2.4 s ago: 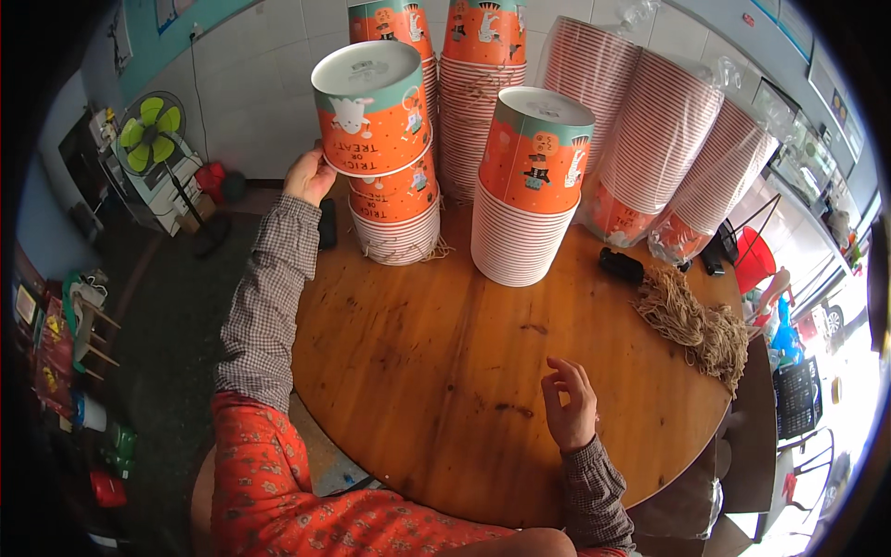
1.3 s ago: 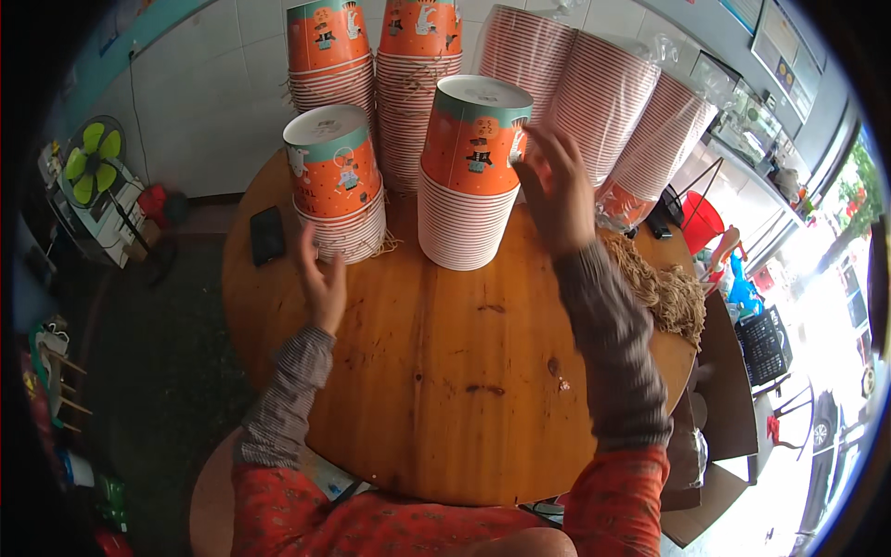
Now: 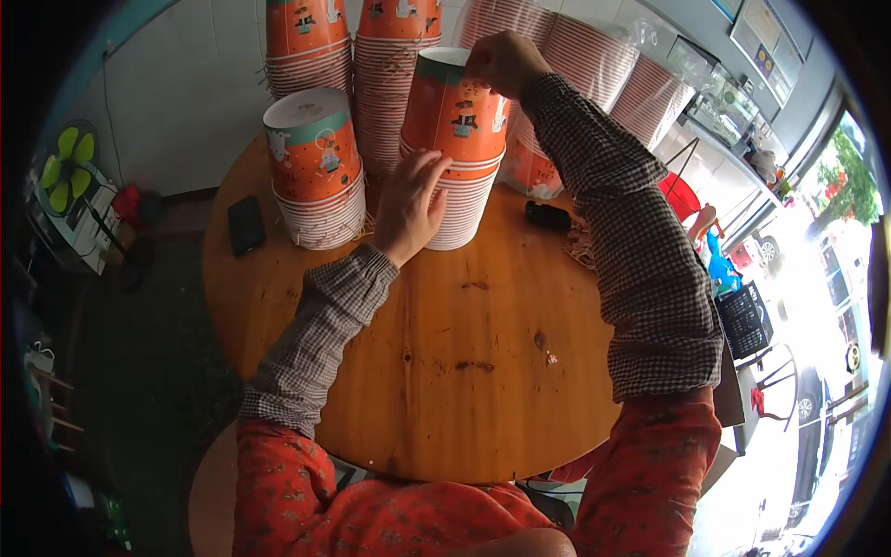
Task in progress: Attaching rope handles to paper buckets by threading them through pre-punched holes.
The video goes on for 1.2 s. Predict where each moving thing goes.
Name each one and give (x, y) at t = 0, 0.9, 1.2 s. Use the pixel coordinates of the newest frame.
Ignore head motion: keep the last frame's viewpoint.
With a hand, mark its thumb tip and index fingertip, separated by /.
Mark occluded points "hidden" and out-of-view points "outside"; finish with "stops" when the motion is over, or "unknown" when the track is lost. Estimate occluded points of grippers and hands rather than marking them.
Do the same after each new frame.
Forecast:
orange Halloween paper bucket: (457, 106) (463, 74) hidden
left hand: (440, 193)/(446, 159) (450, 172)/(453, 153) (413, 167)/(414, 147)
right hand: (463, 73)/(465, 68) (471, 30)/(478, 32) outside

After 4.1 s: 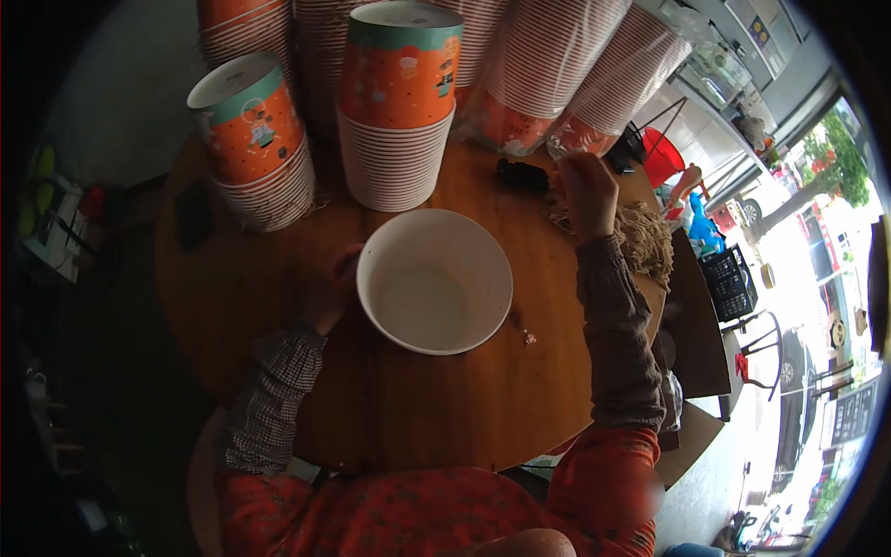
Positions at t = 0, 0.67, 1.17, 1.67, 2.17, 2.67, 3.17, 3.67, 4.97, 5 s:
orange Halloween paper bucket: (434, 281) (432, 286) (432, 286) (432, 286) (429, 297) (390, 316) (391, 318) (390, 324) (382, 233) (383, 232)
short piece of tan twine: (568, 209) (453, 374) (471, 370) (478, 362) (480, 374) (483, 349) (459, 370) (427, 364) (468, 298) (468, 295)
left hand: (362, 261)/(367, 250) (382, 385)/(394, 383) (464, 393)/(454, 397) (474, 365)/(487, 332) (399, 329)/(391, 318) (378, 353)/(368, 323) (385, 367)/(379, 332) (401, 374)/(402, 334) (412, 231)/(411, 226) (415, 232)/(413, 227)
right hand: (562, 165)/(561, 165) (487, 382)/(487, 372) (478, 402)/(478, 392) (515, 355)/(515, 355) (491, 356)/(494, 349) (434, 396)/(441, 391) (419, 368)/(430, 360) (423, 372)/(434, 364) (469, 241)/(469, 234) (466, 241)/(465, 233)

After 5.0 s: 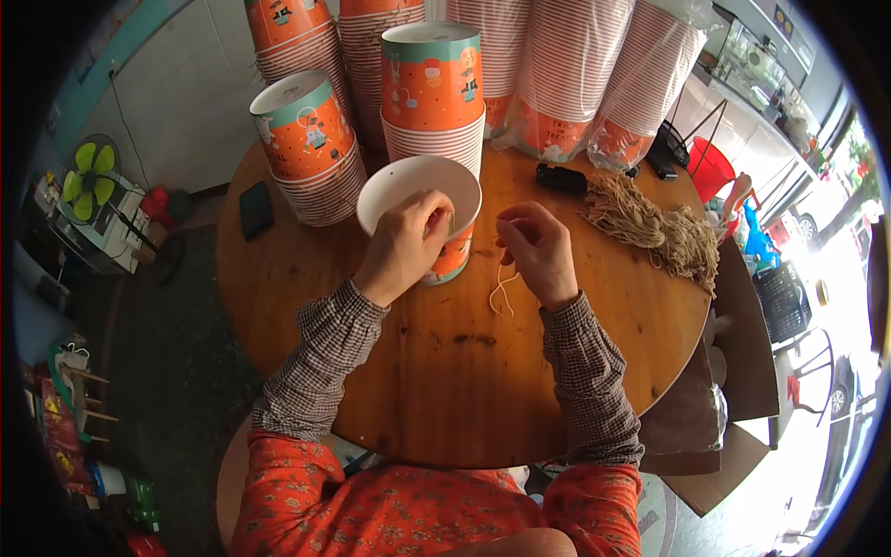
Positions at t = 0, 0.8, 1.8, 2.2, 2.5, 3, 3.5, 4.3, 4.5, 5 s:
orange Halloween paper bucket: (422, 219) (440, 212) (464, 220) (470, 223) (452, 224) (445, 220) stops
short piece of tan twine: (498, 278) (478, 278) (497, 272) (499, 284) (496, 281) (496, 274) (497, 276) (482, 286) stops
left hand: (448, 217)/(447, 212) (475, 245)/(472, 236) (479, 255)/(485, 243) (485, 280)/(501, 261) (483, 278)/(485, 270) (481, 243)/(480, 236) (486, 262)/(488, 255) (486, 251)/(481, 248) stops
right hand: (498, 228)/(498, 222) (478, 234)/(479, 232) (504, 231)/(500, 220) (512, 253)/(514, 247) (507, 255)/(508, 256) (514, 260)/(510, 246) (512, 243)/(511, 230) (489, 272)/(502, 262) (489, 270)/(499, 261) (501, 264)/(507, 258)

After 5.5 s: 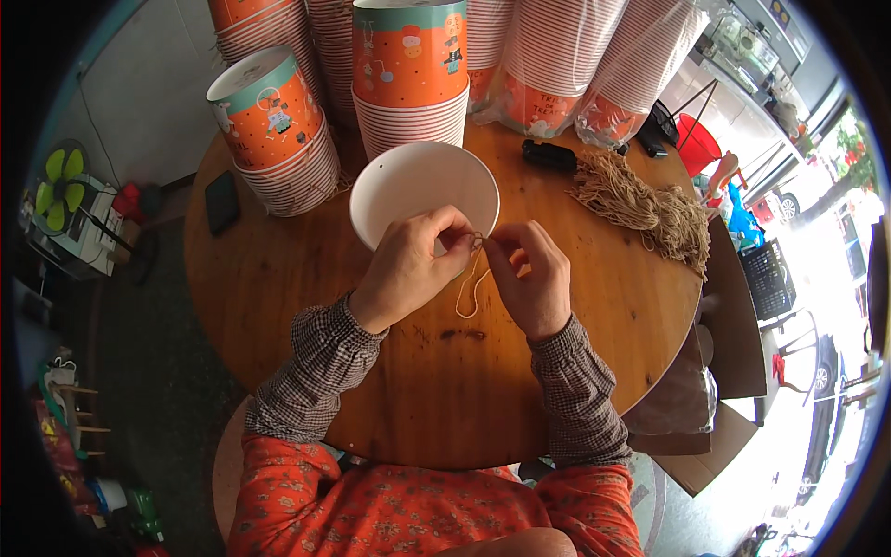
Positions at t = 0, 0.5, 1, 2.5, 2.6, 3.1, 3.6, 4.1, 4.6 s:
orange Halloween paper bucket: (425, 209) (425, 209) (425, 209) (461, 222) (457, 217) (452, 213) (441, 208) stops
short piece of tan twine: (475, 280) (482, 277) (499, 265) (486, 295) (487, 294) (487, 294) (489, 281) (480, 270) (497, 266)
left hand: (470, 239)/(466, 233) (473, 247)/(471, 243) (476, 252)/(469, 249) (494, 266)/(490, 257) (493, 270)/(490, 260) (488, 271)/(494, 263) (474, 258)/(481, 251) (471, 254)/(482, 245) (481, 246)/(486, 237)
right hand: (491, 245)/(497, 237) (499, 241)/(501, 235) (519, 235)/(522, 223) (516, 282)/(515, 275) (505, 295)/(502, 284) (504, 273)/(503, 266) (528, 258)/(525, 256) (493, 261)/(484, 264) (518, 228)/(515, 233)

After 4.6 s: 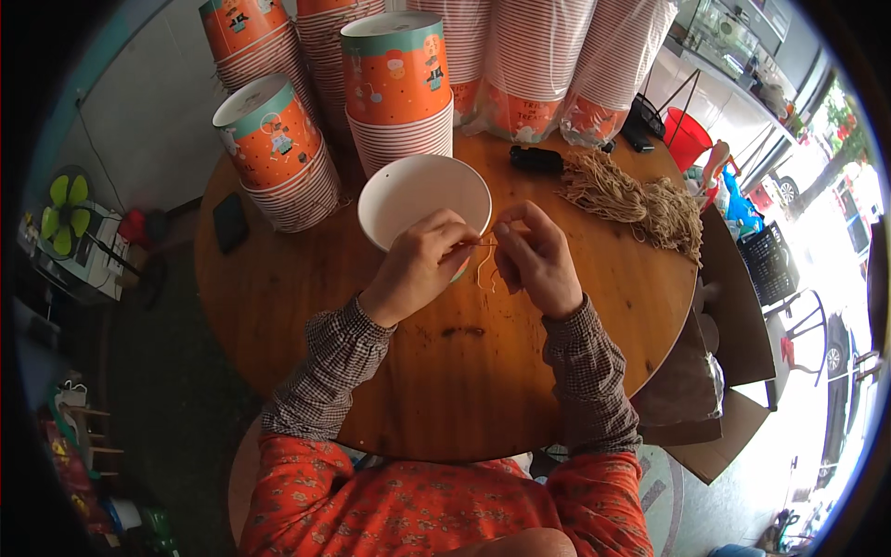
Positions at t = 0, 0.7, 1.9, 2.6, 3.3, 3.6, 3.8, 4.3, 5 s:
short piece of tan twine: (486, 263) (478, 266) (484, 251) (464, 267) (480, 254) (474, 261) (463, 274) (465, 275) (460, 267)
left hand: (471, 247)/(474, 238) (475, 252)/(470, 240) (461, 232)/(461, 222) (457, 231)/(456, 231) (461, 239)/(454, 231) (449, 235)/(446, 223) (459, 240)/(455, 227) (460, 241)/(451, 214) (444, 232)/(447, 222)
right hand: (502, 226)/(500, 232) (473, 218)/(473, 217) (488, 227)/(486, 228) (472, 248)/(475, 238) (496, 222)/(501, 219) (497, 238)/(500, 228) (471, 256)/(471, 244) (463, 233)/(468, 229) (466, 241)/(466, 234)

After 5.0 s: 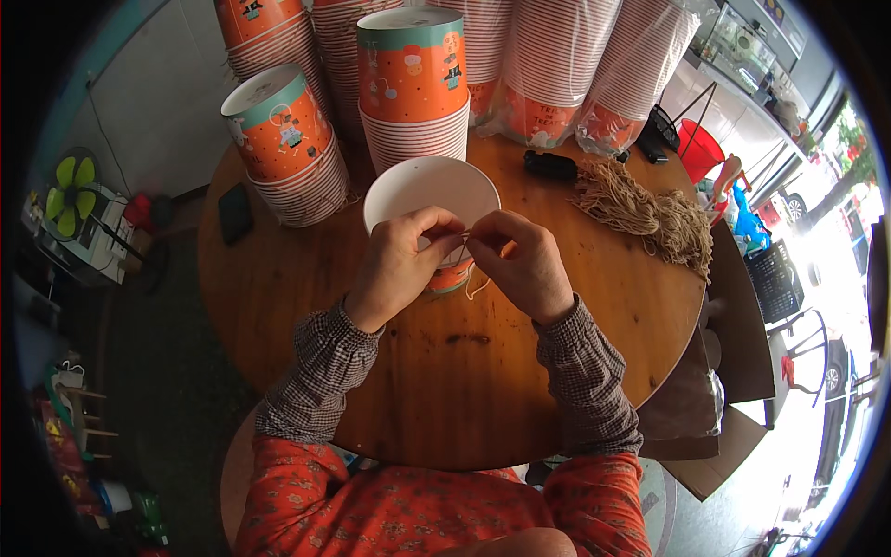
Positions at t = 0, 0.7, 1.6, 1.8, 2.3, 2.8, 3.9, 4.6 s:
short piece of tan twine: (469, 273) (469, 273) (462, 274) (462, 272) (463, 274) (459, 271) (469, 243) (467, 244)
left hand: (455, 236)/(459, 225) (453, 235)/(457, 221) (452, 224)/(455, 215) (450, 222)/(451, 214) (453, 244)/(455, 237) (449, 234)/(451, 237) (455, 236)/(454, 239) (432, 230)/(433, 230)
right hand: (477, 247)/(477, 239) (480, 247)/(480, 240) (473, 246)/(472, 241) (473, 245)/(473, 240) (473, 246)/(475, 241) (467, 244)/(469, 229) (484, 225)/(479, 230) (483, 240)/(483, 243)

